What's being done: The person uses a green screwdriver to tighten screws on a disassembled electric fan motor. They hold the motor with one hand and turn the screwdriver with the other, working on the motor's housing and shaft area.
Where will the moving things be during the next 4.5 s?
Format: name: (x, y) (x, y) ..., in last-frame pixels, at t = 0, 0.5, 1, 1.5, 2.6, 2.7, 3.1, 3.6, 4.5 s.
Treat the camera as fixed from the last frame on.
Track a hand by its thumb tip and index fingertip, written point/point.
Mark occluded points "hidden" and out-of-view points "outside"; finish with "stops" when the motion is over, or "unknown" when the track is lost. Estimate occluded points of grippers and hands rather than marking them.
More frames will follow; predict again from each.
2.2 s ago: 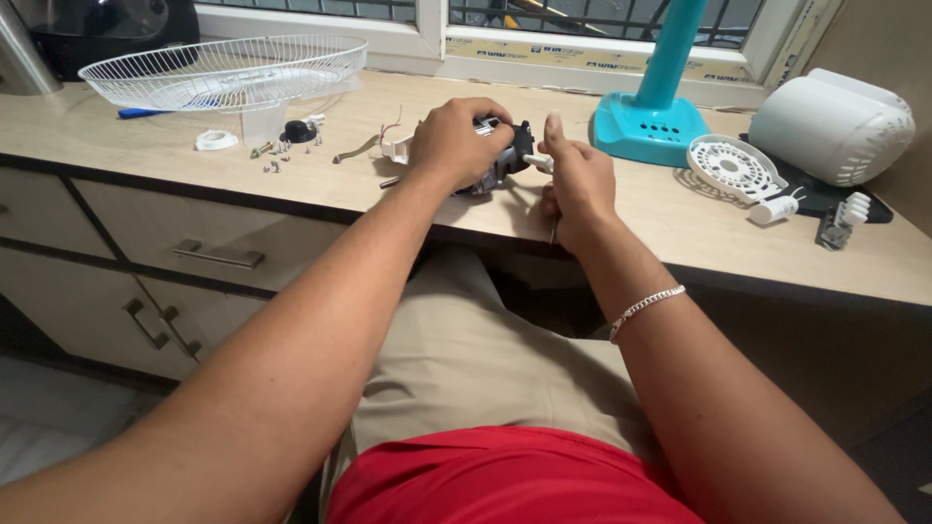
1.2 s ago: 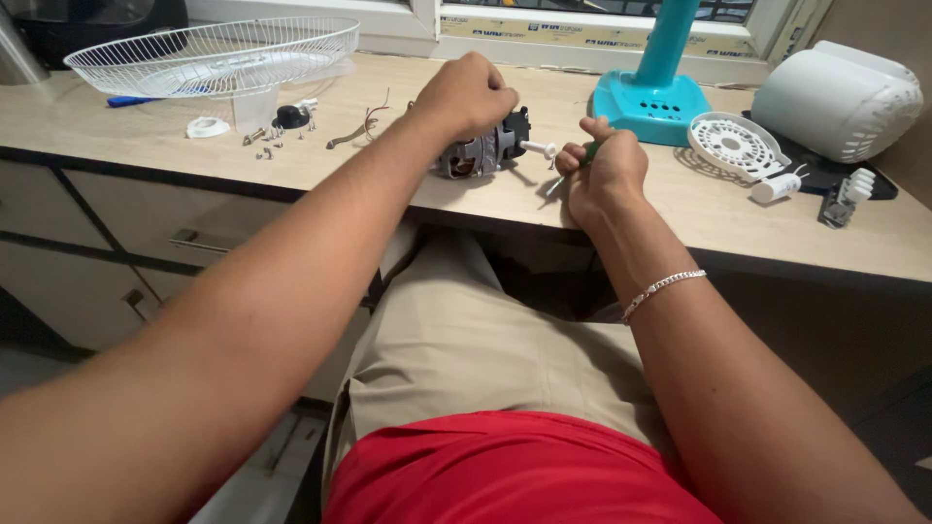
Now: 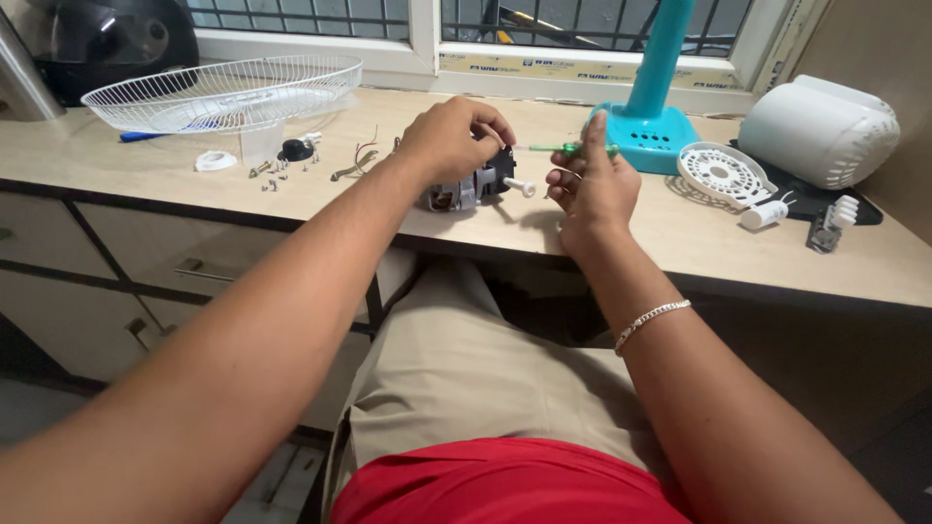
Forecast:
electric fan motor: (466, 182) (465, 182) (463, 188) (467, 187) (468, 161) (467, 158) stops
green screwdriver: (577, 148) (574, 148) (582, 187) (576, 183) (579, 157) (577, 150) (572, 151) (575, 142) (566, 133)
left hand: (490, 144)/(508, 146) (492, 150)/(507, 143) (490, 162)/(506, 151) (506, 210)/(506, 165) (493, 179)/(504, 144) (493, 177)/(502, 141) (497, 176)/(507, 141) (495, 172)/(505, 139) (495, 169)/(500, 134)
right hand: (600, 114)/(575, 147) (580, 113)/(571, 143) (612, 131)/(588, 168) (606, 152)/(578, 181) (585, 136)/(574, 157) (581, 130)/(573, 150) (567, 139)/(567, 150) (570, 128)/(569, 141) (556, 123)/(564, 132)

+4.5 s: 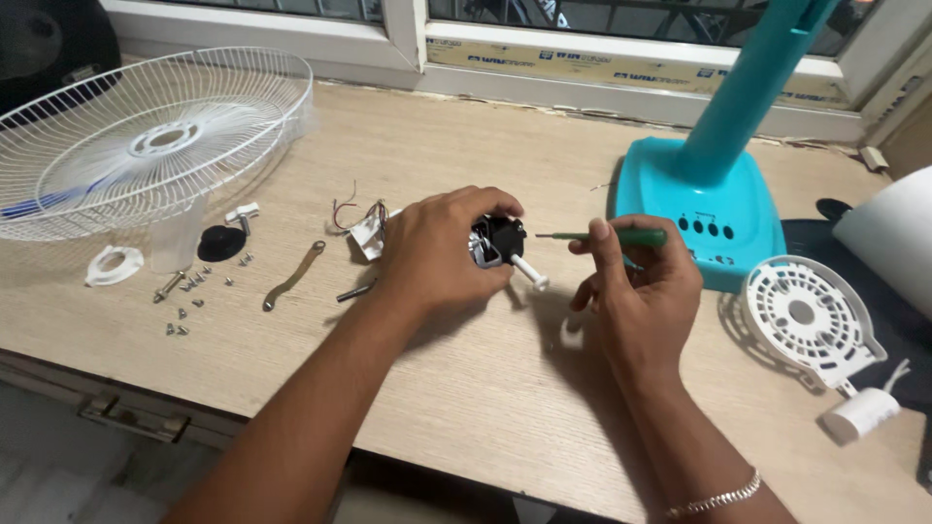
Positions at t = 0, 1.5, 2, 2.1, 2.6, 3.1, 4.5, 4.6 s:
electric fan motor: (469, 243) (464, 226) (465, 220) stops
green screwdriver: (609, 236) (592, 216) (584, 212) (584, 212) (582, 209) stops
left hand: (506, 266)/(514, 218) (500, 253)/(512, 210) (497, 246)/(506, 204) (497, 246)/(506, 205) (498, 242)/(506, 201) (499, 239)/(506, 197) (492, 242)/(500, 199) (494, 241)/(499, 188)
right hand: (596, 225)/(604, 227) (600, 200)/(598, 218) (586, 196)/(583, 211) (584, 196)/(582, 212) (570, 204)/(574, 203) (559, 221)/(563, 195) (559, 208)/(581, 202) (563, 206)/(577, 202)

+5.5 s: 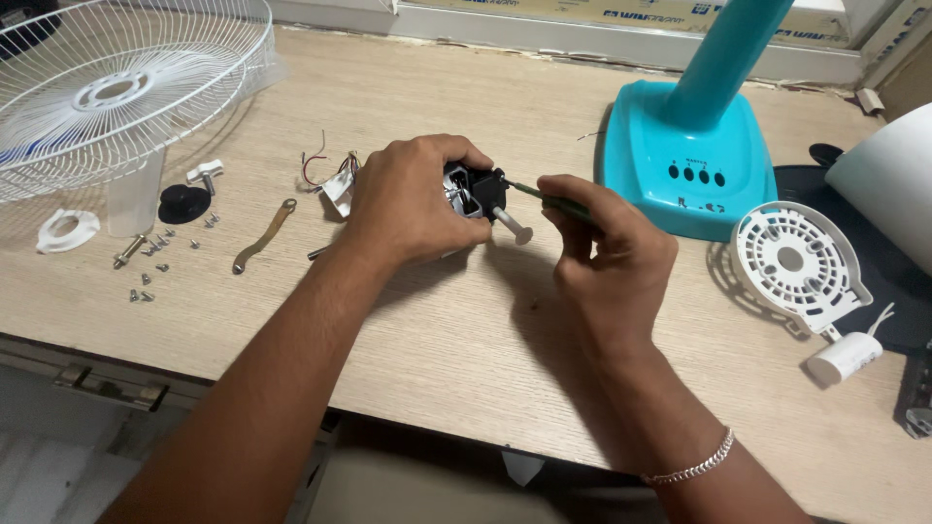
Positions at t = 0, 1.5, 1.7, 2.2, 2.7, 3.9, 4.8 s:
right hand: (553, 215)/(549, 180) (539, 200)/(557, 191) (543, 198)/(554, 200) (538, 199)/(560, 183) (538, 203)/(562, 199) (552, 188)/(547, 232) (528, 200)/(547, 210)

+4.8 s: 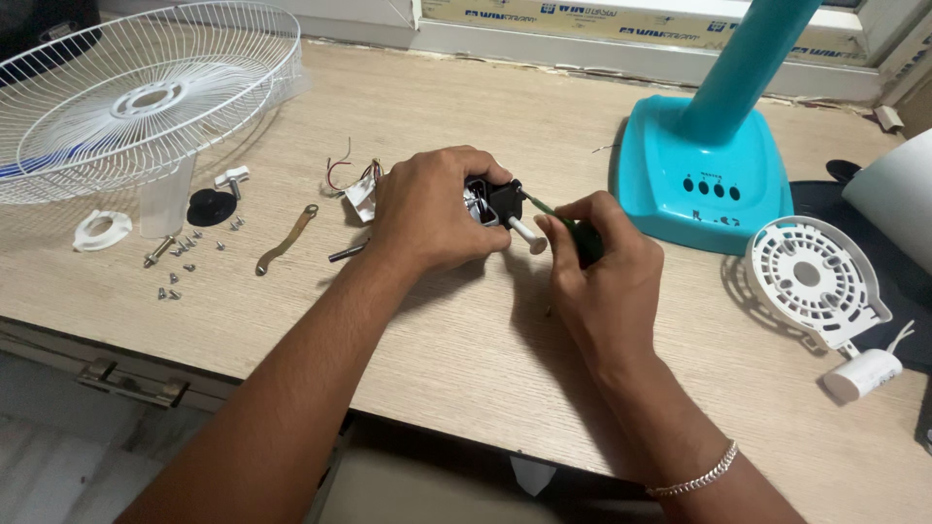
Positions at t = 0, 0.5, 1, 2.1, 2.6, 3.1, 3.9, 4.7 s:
left hand: (500, 237)/(500, 186) (500, 238)/(502, 186) (500, 237)/(499, 186) (497, 239)/(500, 187) (501, 239)/(501, 187) (502, 240)/(501, 189) (503, 241)/(505, 190) (506, 190)/(501, 167)
right hand: (544, 215)/(562, 225) (549, 212)/(561, 229) (543, 219)/(558, 214) (543, 216)/(553, 214) (540, 215)/(554, 208) (550, 210)/(564, 220) (547, 218)/(564, 212) (551, 206)/(568, 205)

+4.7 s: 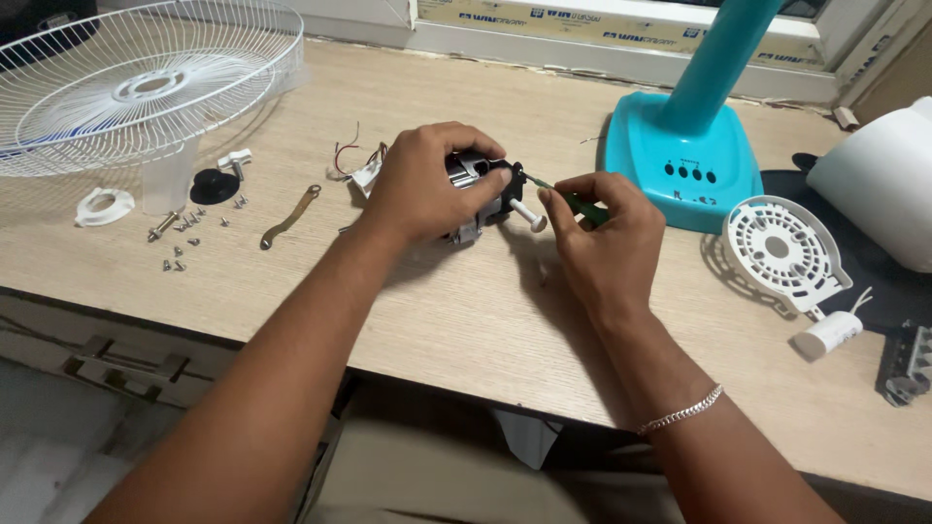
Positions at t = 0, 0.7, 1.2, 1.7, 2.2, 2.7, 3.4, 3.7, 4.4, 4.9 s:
electric fan motor: (466, 195) (466, 207) (477, 201) stops
green screwdriver: (572, 201) (577, 213) (587, 209) (606, 198) (602, 204) (598, 202) (599, 199) (598, 198) (592, 201) (589, 202)
left hand: (503, 177)/(498, 158) (492, 172)/(477, 177) (509, 168)/(495, 171) (516, 175)/(509, 149) (522, 175)/(515, 166) (520, 175)/(512, 169) (520, 174)/(511, 165) (518, 176)/(512, 165) (519, 176)/(509, 169) (520, 180)/(511, 174)
right hand: (544, 192)/(559, 191) (566, 201)/(569, 201) (571, 200)/(574, 191) (577, 198)/(584, 184) (584, 191)/(590, 195) (585, 185)/(586, 198) (592, 180)/(585, 204) (593, 180)/(585, 205) (571, 194)/(583, 186) (568, 192)/(576, 185)

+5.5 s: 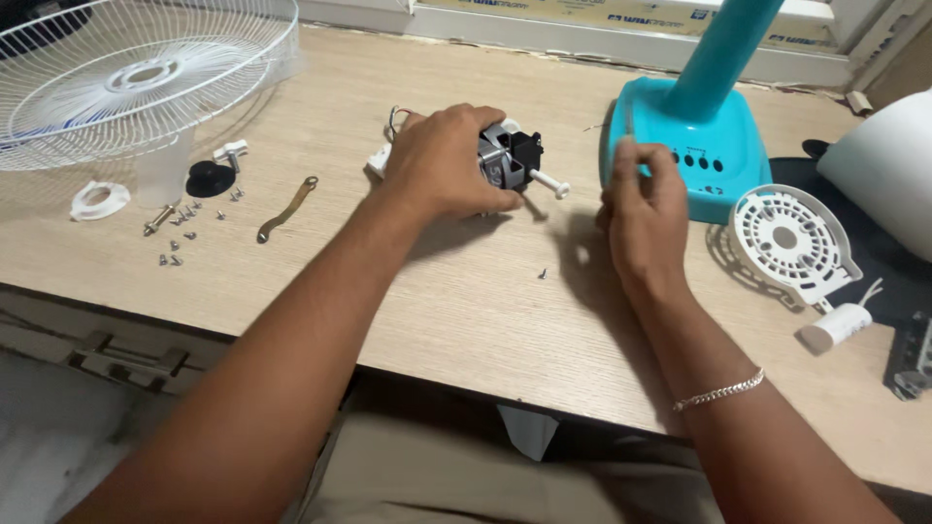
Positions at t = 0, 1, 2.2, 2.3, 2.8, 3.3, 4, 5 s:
electric fan motor: (488, 160) (423, 113) (449, 123) (449, 122) (449, 123) (453, 120) (458, 114) (462, 114)
green screwdriver: (631, 143) (562, 242) (549, 123) (545, 126) (545, 126) (548, 130) (522, 134) (524, 135)
small metal screw: (542, 274) (521, 281) hidden hidden hidden hidden hidden hidden
left hand: (515, 212)/(496, 122) (493, 131)/(501, 149) (475, 174)/(443, 88) (468, 163)/(445, 88) (473, 187)/(445, 85) (472, 151)/(444, 71) (476, 140)/(438, 79) (483, 139)/(447, 77)
right hand: (623, 146)/(614, 171) (526, 282)/(524, 271) (521, 127)/(525, 119) (517, 133)/(520, 121) (519, 132)/(522, 124) (523, 138)/(529, 129) (497, 133)/(501, 133) (500, 136)/(502, 147)

